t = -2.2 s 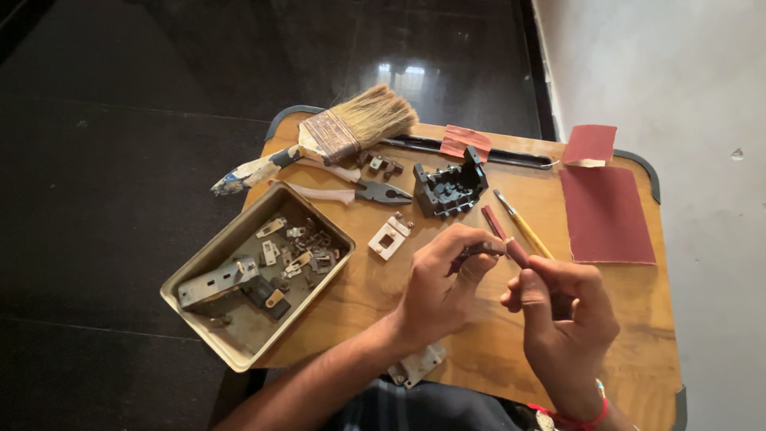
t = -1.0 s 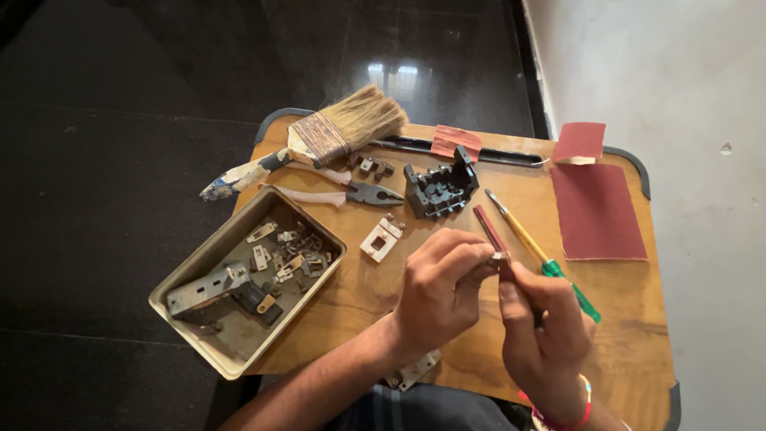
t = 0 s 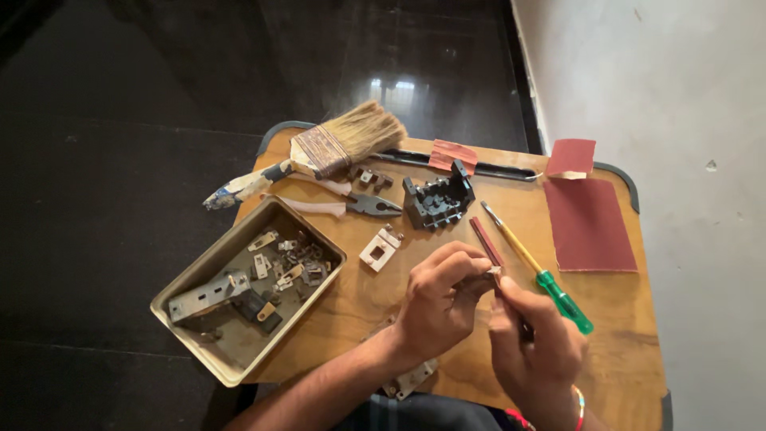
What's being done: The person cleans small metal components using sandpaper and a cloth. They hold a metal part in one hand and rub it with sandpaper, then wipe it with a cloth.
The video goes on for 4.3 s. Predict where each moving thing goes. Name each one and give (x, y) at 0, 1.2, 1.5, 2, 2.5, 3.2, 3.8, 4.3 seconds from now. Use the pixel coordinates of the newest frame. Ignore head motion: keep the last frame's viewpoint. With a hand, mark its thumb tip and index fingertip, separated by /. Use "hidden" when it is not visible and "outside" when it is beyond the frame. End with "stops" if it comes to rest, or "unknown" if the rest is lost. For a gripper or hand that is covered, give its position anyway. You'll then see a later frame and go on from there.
flat metal contact piece: (486, 277) (484, 276) (498, 287) (489, 276) (484, 283) (480, 273) (480, 263) (476, 280)
small folded red sandpaper: (499, 285) (501, 288) (516, 270) (512, 280) (530, 273) (501, 269) (533, 263) (510, 284)
left hand: (492, 277)/(486, 266) (493, 278)/(485, 269) (499, 289)/(497, 279) (497, 280)/(486, 267) (501, 284)/(495, 263) (487, 280)/(487, 256) (474, 266)/(490, 259) (473, 258)/(473, 281)
right hand: (505, 297)/(508, 284) (506, 287)/(510, 276) (521, 284)/(525, 273) (523, 286)/(524, 278) (541, 283)/(538, 270) (510, 285)/(507, 274) (539, 275)/(538, 262) (521, 293)/(526, 288)

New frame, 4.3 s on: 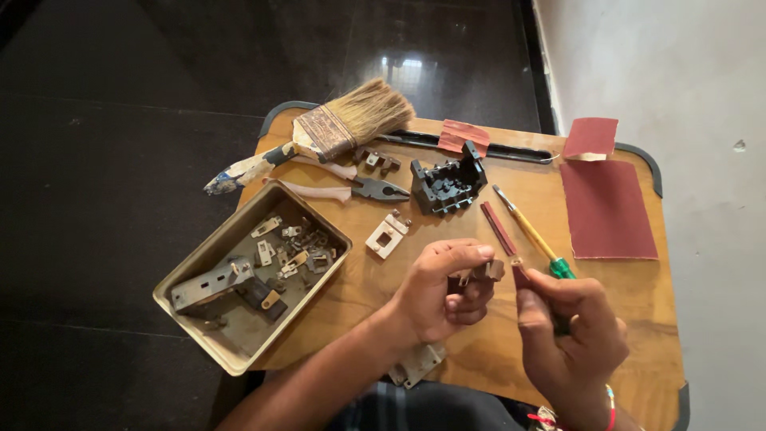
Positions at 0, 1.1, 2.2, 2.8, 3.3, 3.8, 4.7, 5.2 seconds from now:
flat metal contact piece: (485, 271) (497, 267) (497, 265) (492, 267) (493, 266) (492, 270) (495, 280) (490, 289)
small folded red sandpaper: (521, 275) (506, 283) (518, 257) (505, 276) (508, 270) (512, 271) (519, 272) (502, 279)
left hand: (482, 248)/(482, 271) (496, 247)/(499, 261) (501, 246)/(498, 263) (503, 244)/(501, 262) (501, 243)/(503, 261) (503, 246)/(493, 268) (504, 255)/(481, 287) (504, 268)/(474, 295)
right hand: (532, 284)/(538, 279) (514, 283)/(523, 277) (527, 278)/(528, 267) (514, 285)/(519, 271) (513, 287)/(519, 272) (511, 292)/(518, 276) (533, 284)/(536, 270) (517, 302)/(521, 279)

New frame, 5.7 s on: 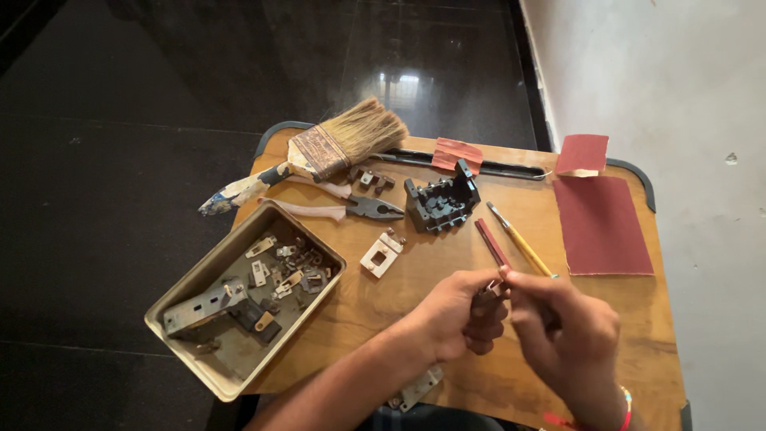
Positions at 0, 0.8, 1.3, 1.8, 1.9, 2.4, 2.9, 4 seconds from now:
flat metal contact piece: (488, 295) (499, 300) (497, 301) (498, 300) (491, 295) (497, 297) (497, 289) (492, 278)
small folded red sandpaper: (505, 278) (509, 282) (512, 284) (513, 287) (505, 295) (510, 291) (507, 277) (501, 273)
left hand: (500, 267)/(469, 302) (498, 271)/(489, 304) (488, 276)/(481, 308) (485, 273)/(478, 305) (479, 270)/(481, 301) (481, 270)/(477, 301) (478, 264)/(479, 292) (482, 257)/(486, 282)
right hand: (520, 292)/(515, 272) (521, 295)/(521, 281) (521, 299)/(527, 290) (523, 301)/(526, 294) (521, 306)/(523, 298) (522, 304)/(524, 296) (516, 292)/(517, 285) (511, 287)/(513, 282)

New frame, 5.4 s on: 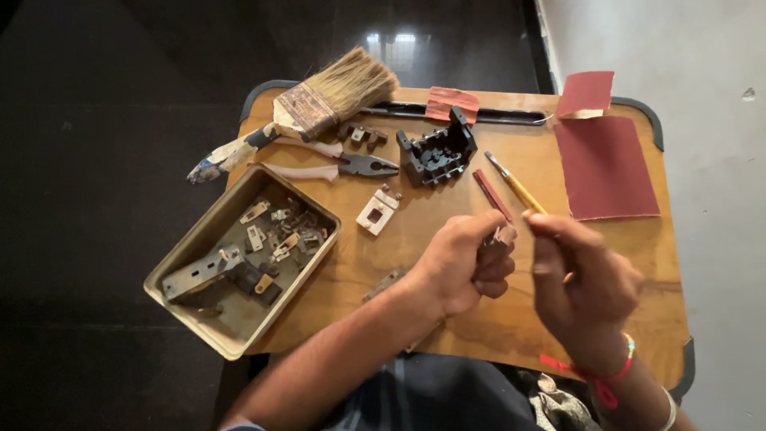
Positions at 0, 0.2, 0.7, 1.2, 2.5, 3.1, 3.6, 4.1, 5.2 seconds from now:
flat metal contact piece: (494, 242) (498, 241) (503, 242) (508, 245) (495, 235) (488, 240) (474, 231) (475, 224) (514, 210)
small folded red sandpaper: (530, 223) (512, 242) (519, 242) (525, 244) (526, 222) (497, 231) (561, 176) (514, 171) (506, 166)
grey patterned cloth: (558, 405) (558, 405) (558, 405) (558, 405) (558, 405) (558, 405) (558, 405) (558, 405) (543, 266)
left hand: (502, 217)/(492, 244) (506, 218)/(495, 245) (508, 224)/(495, 249) (493, 214)/(495, 247) (481, 213)/(498, 237) (485, 216)/(484, 244) (473, 210)/(472, 237) (477, 198)/(465, 227) (525, 272)/(548, 231)
right hand: (538, 235)/(538, 221) (528, 254)/(530, 244) (532, 257)/(535, 246) (532, 257)/(538, 247) (541, 233)/(529, 218) (515, 243)/(507, 227) (580, 182)/(586, 168) (526, 161)/(516, 176) (588, 249)/(593, 211)

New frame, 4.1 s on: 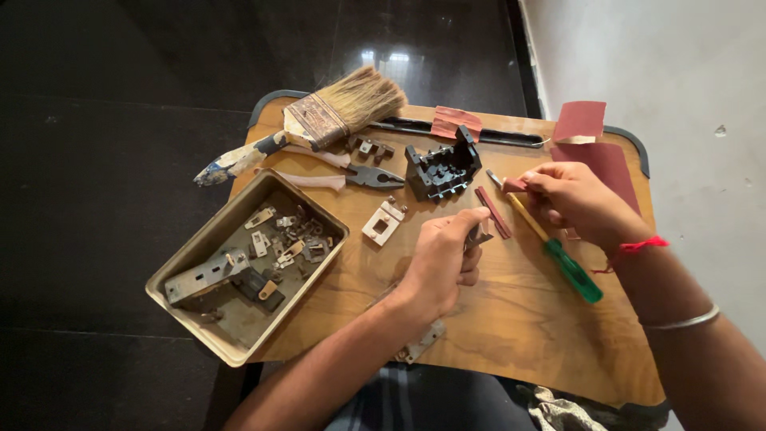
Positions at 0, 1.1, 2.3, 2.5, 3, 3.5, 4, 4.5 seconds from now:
flat metal contact piece: (476, 236) (517, 224) hidden hidden hidden (537, 276) (509, 237) (504, 247)
grey patterned cloth: (563, 412) (546, 281) (547, 291) (568, 272) (540, 271) (567, 266) (644, 399) (564, 391)
left hand: (480, 211)/(466, 239) (527, 285)/(550, 245) (554, 276)/(537, 218) (533, 303)/(524, 234) (560, 307)/(545, 276) (522, 298)/(529, 278) (491, 254)/(503, 256) (484, 256)/(489, 231)
right hand: (526, 176)/(515, 190) (587, 264)/(592, 228) (581, 237)/(546, 214) (609, 218)/(588, 193) (559, 268)/(576, 210) (614, 210)/(615, 205) (597, 351)/(589, 319) (613, 423)/(562, 353)

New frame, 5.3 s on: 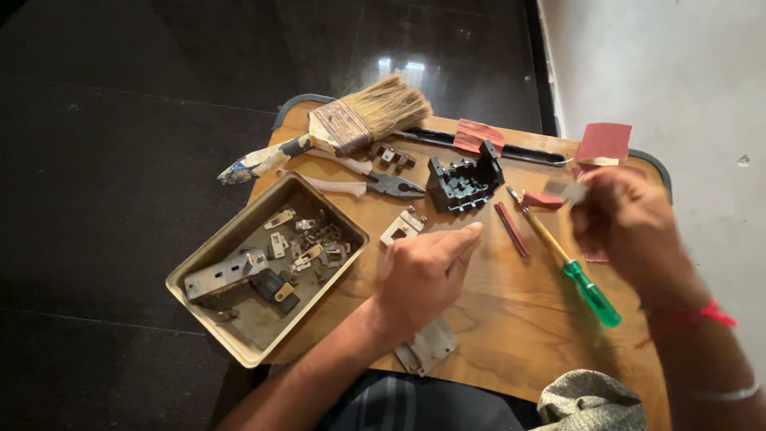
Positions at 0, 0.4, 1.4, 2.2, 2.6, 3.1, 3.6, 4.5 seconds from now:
flat metal contact piece: (566, 190) (536, 154) (502, 174) (497, 180) (486, 183) (471, 188) stops
small thin metal strip: hidden hidden hidden hidden hidden (226, 203) (216, 176) (208, 176)
left hand: (476, 243)/(479, 226) (420, 217)/(446, 210) (256, 239)/(268, 233) (260, 226)/(267, 221) (261, 205)/(270, 195) (228, 191)/(222, 180) (201, 172)/(199, 165) (204, 184)/(203, 179)
right hand: (595, 178)/(567, 193) (565, 128)/(553, 149) (517, 164)/(515, 160) (507, 175)/(519, 175) (388, 231)/(382, 219) (281, 251)/(280, 245) (290, 196)/(285, 199) (301, 263)/(301, 260)

